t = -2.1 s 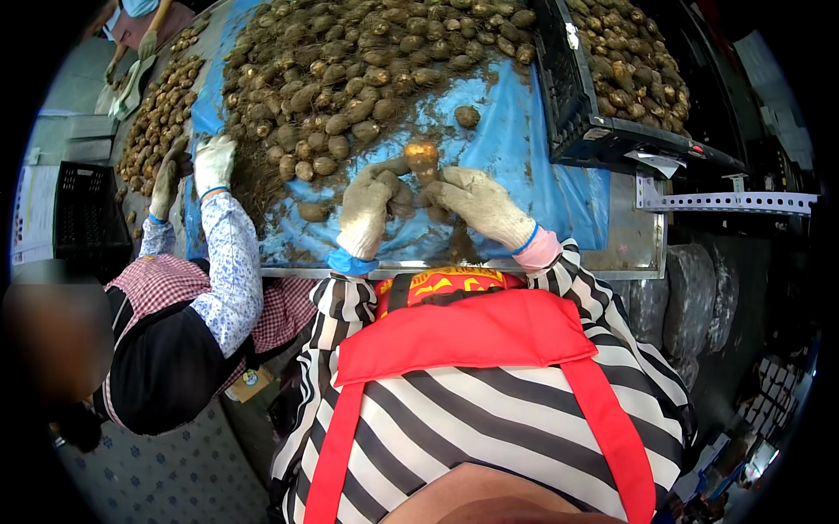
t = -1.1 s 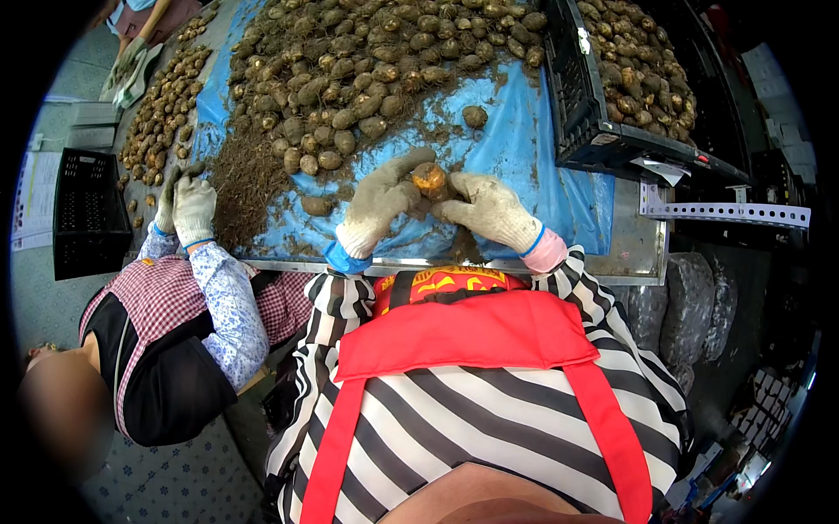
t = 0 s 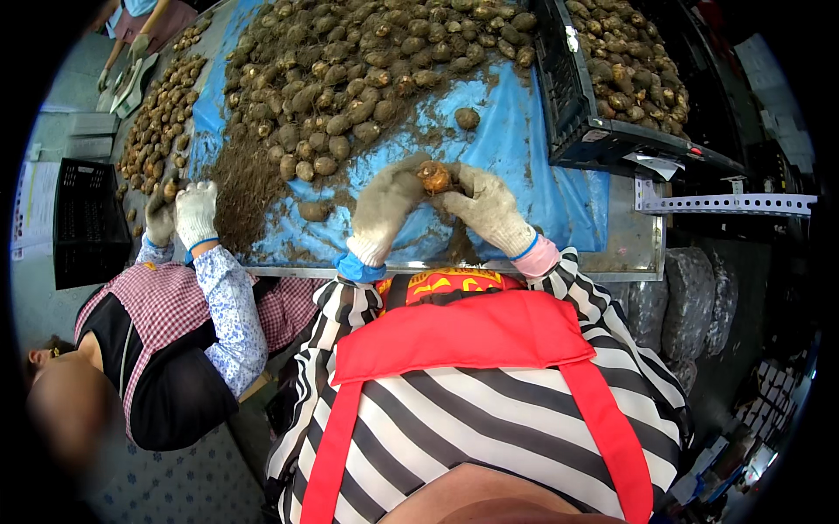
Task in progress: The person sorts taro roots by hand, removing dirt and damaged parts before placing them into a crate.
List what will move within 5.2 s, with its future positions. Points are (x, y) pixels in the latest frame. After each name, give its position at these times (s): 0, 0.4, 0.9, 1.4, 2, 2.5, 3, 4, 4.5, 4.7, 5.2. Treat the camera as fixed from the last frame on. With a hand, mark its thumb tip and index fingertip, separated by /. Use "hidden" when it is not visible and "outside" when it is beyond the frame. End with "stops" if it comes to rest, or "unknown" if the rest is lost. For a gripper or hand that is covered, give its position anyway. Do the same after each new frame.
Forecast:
brown taro root with an orange tip: (434, 177) (412, 182) (432, 182) (403, 153) (428, 169) (407, 157) (427, 157) (446, 178) (439, 169) (423, 158) (427, 158)
left hand: (422, 181)/(420, 160) (412, 195)/(410, 167) (434, 196)/(431, 167) (413, 160)/(407, 139) (437, 184)/(427, 151) (411, 155)/(414, 143) (431, 171)/(439, 141) (443, 198)/(450, 157) (438, 186)/(446, 148) (422, 168)/(425, 140) (407, 191)/(420, 170)
right hand: (437, 200)/(434, 174) (433, 183)/(431, 149) (448, 174)/(445, 166) (447, 195)/(447, 189) (447, 176)/(445, 161) (427, 204)/(435, 196) (497, 185)/(470, 153) (474, 179)/(478, 180) (461, 175)/(457, 158) (453, 180)/(448, 177) (422, 214)/(408, 171)

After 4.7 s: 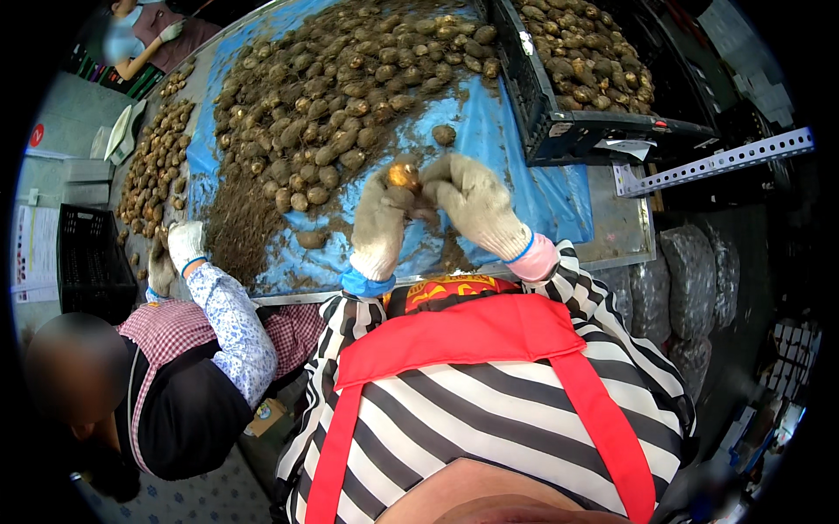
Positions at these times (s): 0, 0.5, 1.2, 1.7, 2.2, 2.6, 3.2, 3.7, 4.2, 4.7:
brown taro root with an orange tip: (402, 176) (405, 175) (410, 174) (430, 197) (416, 177) (415, 183) (404, 176) (401, 181) (426, 187) (198, 162)
left hand: (402, 184)/(403, 159) (394, 210)/(403, 188) (420, 196)/(426, 156) (430, 220)/(425, 186) (423, 195)/(418, 158) (420, 200)/(416, 163) (386, 183)/(409, 152) (376, 181)/(403, 155) (420, 189)/(421, 167) (199, 169)/(211, 151)
right hand: (431, 192)/(426, 189) (406, 225)/(388, 187) (437, 184)/(427, 171) (420, 169)/(406, 168) (441, 188)/(442, 189) (447, 174)/(450, 172) (447, 164)/(436, 156) (434, 158)/(427, 133) (434, 196)/(429, 181) (474, 181)/(462, 180)

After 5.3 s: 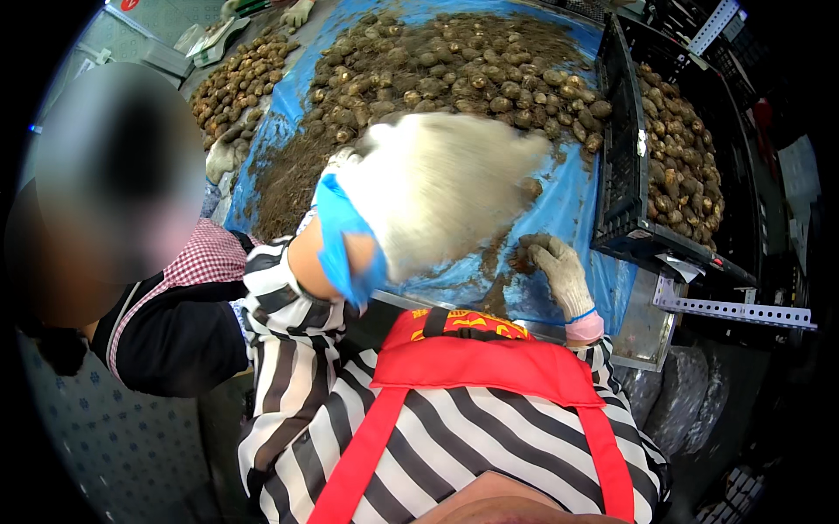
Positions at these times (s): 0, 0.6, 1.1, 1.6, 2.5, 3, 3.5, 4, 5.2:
round hairy brown taro root: (532, 189) (532, 189) (532, 189) (532, 189) (500, 222) (491, 224) (490, 226) (498, 228) (490, 234)
left hand: (499, 197)/(519, 147) (454, 236)/(471, 204) (500, 208)/(514, 190) (471, 260)/(483, 259) (498, 235)/(503, 197) (489, 237)/(490, 208) (493, 237)/(490, 213) (498, 249)/(508, 211) (500, 249)/(502, 220)
right hand: (534, 249)/(526, 241) (531, 252)/(520, 245) (539, 241)/(528, 239) (554, 215)/(556, 204) (511, 227)/(507, 223) (512, 232)/(512, 216) (509, 225)/(514, 220) (534, 212)/(528, 200) (509, 237)/(504, 219)

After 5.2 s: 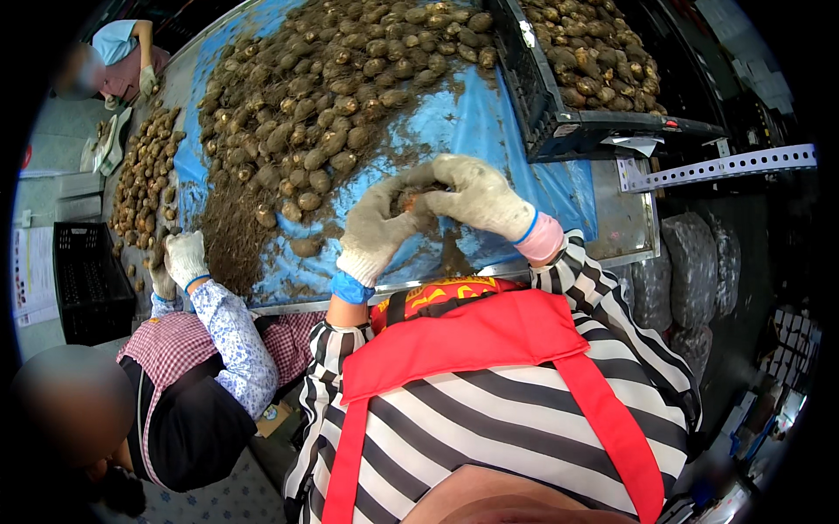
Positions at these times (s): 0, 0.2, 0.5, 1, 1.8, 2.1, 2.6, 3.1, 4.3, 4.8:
left hand: (425, 214)/(416, 182) (430, 223)/(425, 188) (413, 214)/(402, 173) (408, 203)/(401, 176) (396, 205)/(400, 175) (411, 202)/(404, 173) (414, 202)/(407, 177) (413, 209)/(396, 179) (410, 199)/(400, 166) (403, 203)/(401, 167)
right hand: (426, 199)/(413, 182) (413, 196)/(418, 189) (440, 177)/(429, 160) (429, 212)/(413, 177) (432, 199)/(424, 167) (431, 203)/(421, 180) (433, 188)/(423, 176) (432, 194)/(429, 179) (439, 186)/(430, 170) (448, 186)/(440, 176)

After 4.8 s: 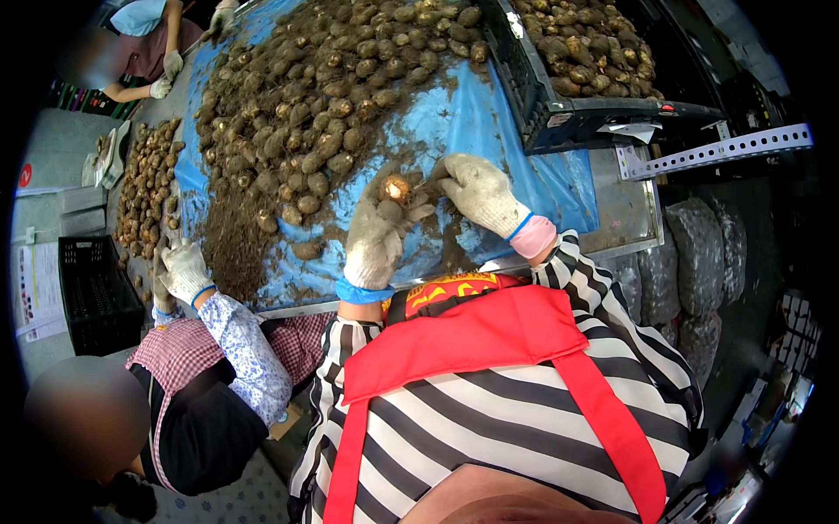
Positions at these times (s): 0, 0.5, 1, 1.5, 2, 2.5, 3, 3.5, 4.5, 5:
round hairy brown taro root: (395, 190) (401, 197) (406, 207) (410, 202) (408, 203) (399, 198) (402, 208) (394, 192) stops
left hand: (397, 202)/(395, 167) (399, 203)/(394, 183) (409, 210)/(398, 197) (406, 208)/(394, 188) (406, 207)/(396, 183) (406, 201)/(388, 166) (414, 213)/(388, 160) (395, 202)/(387, 165) (402, 198)/(399, 163) (394, 201)/(395, 169)
right hand: (443, 183)/(434, 173) (416, 194)/(404, 176) (413, 194)/(412, 186) (416, 189)/(414, 181) (427, 191)/(414, 182) (439, 180)/(429, 162) (410, 193)/(403, 183) (425, 196)/(418, 178) (453, 170)/(452, 162) (432, 180)/(438, 170)

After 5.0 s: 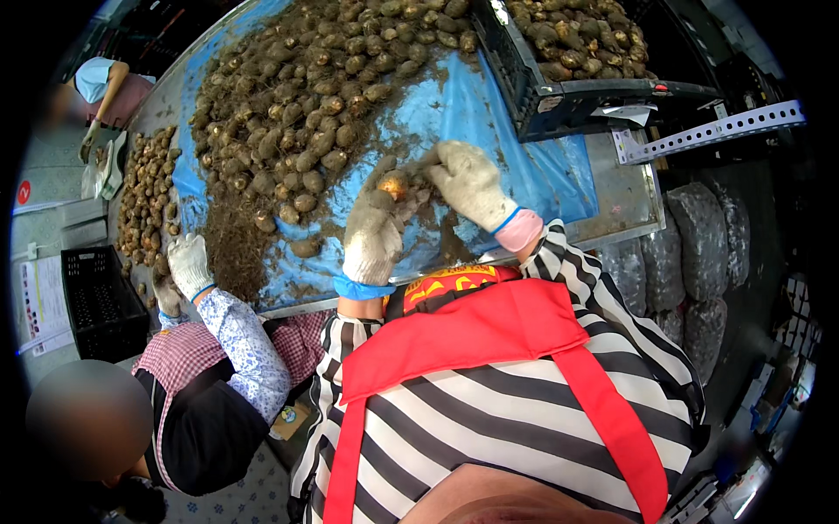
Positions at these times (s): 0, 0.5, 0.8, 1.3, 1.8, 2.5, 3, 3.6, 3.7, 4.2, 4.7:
round hairy brown taro root: (393, 187) (398, 182) (398, 183) (412, 186) (404, 183) (409, 188) (411, 189) (416, 192) stops
left hand: (390, 193)/(392, 162) (399, 188)/(394, 158) (398, 190)/(399, 157) (410, 195)/(406, 157) (399, 187)/(396, 158) (413, 192)/(392, 158) (417, 198)/(390, 153) (421, 206)/(396, 153) (421, 206)/(397, 154) (429, 209)/(404, 154) (422, 199)/(403, 163)
right hand: (429, 172)/(435, 161) (420, 184)/(418, 171) (445, 159)/(442, 150) (442, 151)/(438, 144) (430, 176)/(430, 167) (429, 191)/(418, 169) (422, 185)/(414, 172) (421, 188)/(416, 180) (423, 187)/(422, 179) (436, 172)/(421, 172) (448, 160)/(435, 161)

